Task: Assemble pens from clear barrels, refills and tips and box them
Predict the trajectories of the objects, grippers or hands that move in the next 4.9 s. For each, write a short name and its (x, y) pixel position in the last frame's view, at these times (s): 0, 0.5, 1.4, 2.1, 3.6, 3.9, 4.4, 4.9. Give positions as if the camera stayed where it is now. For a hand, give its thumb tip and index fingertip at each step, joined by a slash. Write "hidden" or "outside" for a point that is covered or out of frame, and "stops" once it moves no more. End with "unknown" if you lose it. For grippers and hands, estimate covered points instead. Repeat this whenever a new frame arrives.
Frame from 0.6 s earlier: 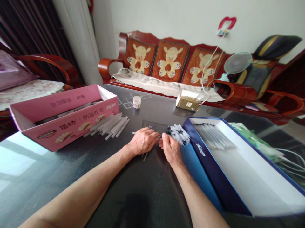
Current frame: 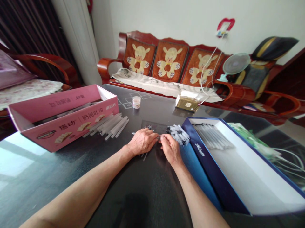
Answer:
clear pen barrel: (146, 135) (145, 135) (144, 125) (148, 132) (153, 136) (153, 136) (150, 136) (160, 132)
left hand: (157, 140)/(158, 137) (158, 140)/(158, 138) (147, 119)/(149, 125) (152, 133)/(154, 128) (156, 138)/(154, 139) (156, 137)/(154, 141) (155, 137)/(155, 139) (153, 134)/(162, 127)
right hand: (162, 136)/(159, 137) (161, 137)/(158, 139) (177, 131)/(169, 133) (175, 138)/(174, 136) (163, 135)/(164, 132) (163, 135)/(164, 133) (163, 135)/(164, 135) (168, 138)/(165, 136)

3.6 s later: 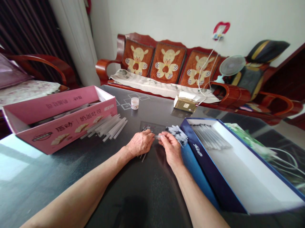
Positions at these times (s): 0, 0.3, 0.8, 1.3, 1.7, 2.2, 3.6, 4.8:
clear pen barrel: (152, 137) (152, 137) (148, 137) (158, 133) (213, 129) (207, 134) hidden hidden
clear pen barrel: hidden hidden hidden hidden hidden hidden (130, 124) (137, 125)
left hand: (154, 138)/(152, 140) (154, 138)/(152, 142) (154, 138)/(153, 140) (151, 135)/(161, 128) (142, 128)/(145, 116) (137, 125)/(141, 120) (131, 126)/(136, 124) (139, 124)/(142, 120)
right hand: (161, 136)/(162, 133) (161, 136)/(162, 134) (161, 136)/(162, 135) (166, 139)/(163, 137) (220, 136)/(218, 134) (213, 140)/(214, 138) (155, 151)/(148, 149) (155, 154)/(152, 155)

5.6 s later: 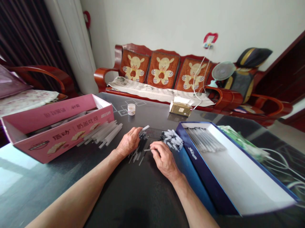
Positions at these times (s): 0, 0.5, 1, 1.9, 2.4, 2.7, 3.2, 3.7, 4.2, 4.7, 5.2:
clear pen barrel: (142, 130) (149, 140) (151, 141) (151, 144) (150, 142) (148, 141) (148, 143) (148, 144) (147, 145) (142, 145) (142, 145)
thin pen refill: (150, 149) (176, 137) (166, 139) (158, 143) hidden hidden hidden hidden hidden hidden hidden
left hand: (138, 135)/(143, 129) (148, 142)/(153, 137) (152, 144)/(155, 138) (151, 145)/(158, 139) (149, 143)/(156, 137) (150, 142)/(155, 137) (151, 144)/(153, 141) (153, 146)/(154, 145) (153, 147)/(154, 146) (153, 148)/(153, 147) (153, 148)/(152, 148)
right hand: (154, 149)/(151, 150) (173, 137)/(174, 135) (173, 138)/(174, 137) (165, 139)/(163, 140) (172, 151)/(171, 152) (171, 158)/(169, 158) (157, 146)/(157, 143) (158, 144)/(158, 141) (157, 145)/(157, 142) (159, 142)/(156, 149) (160, 142)/(156, 149)

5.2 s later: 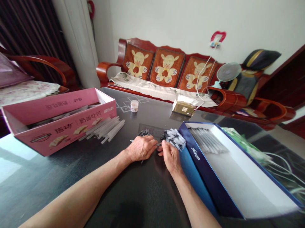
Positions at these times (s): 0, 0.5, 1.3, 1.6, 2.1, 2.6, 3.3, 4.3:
clear pen barrel: (145, 143) (145, 143) (151, 132) (152, 134) (150, 132) (150, 134) (152, 137) (154, 139)
left hand: (157, 147)/(155, 146) (157, 147)/(155, 147) (152, 132)/(149, 141) (155, 134)/(155, 131) (149, 134)/(151, 130) (149, 136)/(151, 135) (152, 139)/(153, 138) (154, 141)/(156, 138)
right hand: (164, 141)/(160, 148) (161, 142)/(158, 147) (164, 141)/(158, 144) (152, 150)/(149, 153) (179, 148)/(176, 147) (173, 151)/(171, 151) (173, 144)/(173, 144) (167, 140)/(167, 138)

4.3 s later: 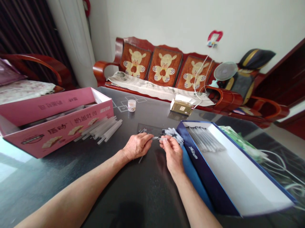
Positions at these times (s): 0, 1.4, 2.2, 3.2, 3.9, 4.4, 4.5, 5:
clear pen barrel: (152, 138) (151, 142) (204, 137) hidden hidden hidden hidden hidden
clear pen barrel: hidden hidden hidden hidden (124, 127) (136, 133) (140, 134) (145, 124)
clear pen cap: (163, 137) (157, 144) hidden hidden hidden hidden hidden hidden
left hand: (151, 141)/(154, 137) (153, 145)/(153, 142) (137, 128)/(140, 122) (126, 130)/(127, 123) (124, 129)/(128, 125) (139, 129)/(141, 125) (143, 131)/(143, 126) (141, 130)/(144, 124)
right hand: (165, 140)/(165, 137) (157, 147)/(155, 144) (210, 141)/(207, 144) (158, 145)/(154, 143) (159, 145)/(154, 143) (162, 143)/(158, 140) (162, 143)/(157, 140) (181, 140)/(178, 136)

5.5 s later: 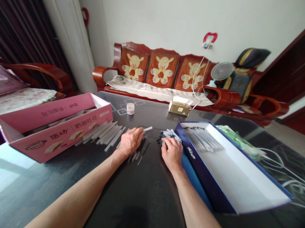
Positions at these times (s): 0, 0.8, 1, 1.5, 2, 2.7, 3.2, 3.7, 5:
clear pen barrel: (145, 130) (141, 130) (141, 130) (142, 134) (145, 137) (145, 137) (144, 135) (144, 136) (137, 138)
thin pen refill: (143, 154) (143, 159) (143, 159) (157, 130) (166, 132) (154, 134) hidden hidden hidden
left hand: (143, 133)/(143, 130) (141, 132)/(142, 128) (140, 132)/(142, 129) (144, 134)/(147, 127) (149, 139)/(151, 135) (146, 137)/(152, 131) (144, 137)/(150, 132) (146, 138)/(149, 133) (146, 138)/(146, 138)
right hand: (164, 143)/(161, 140) (150, 153)/(144, 151) (147, 157)/(143, 157) (158, 135)/(157, 133) (167, 131)/(179, 125) (159, 132)/(158, 131) (159, 142)/(157, 140) (157, 134)/(157, 131) (150, 136)/(150, 134)

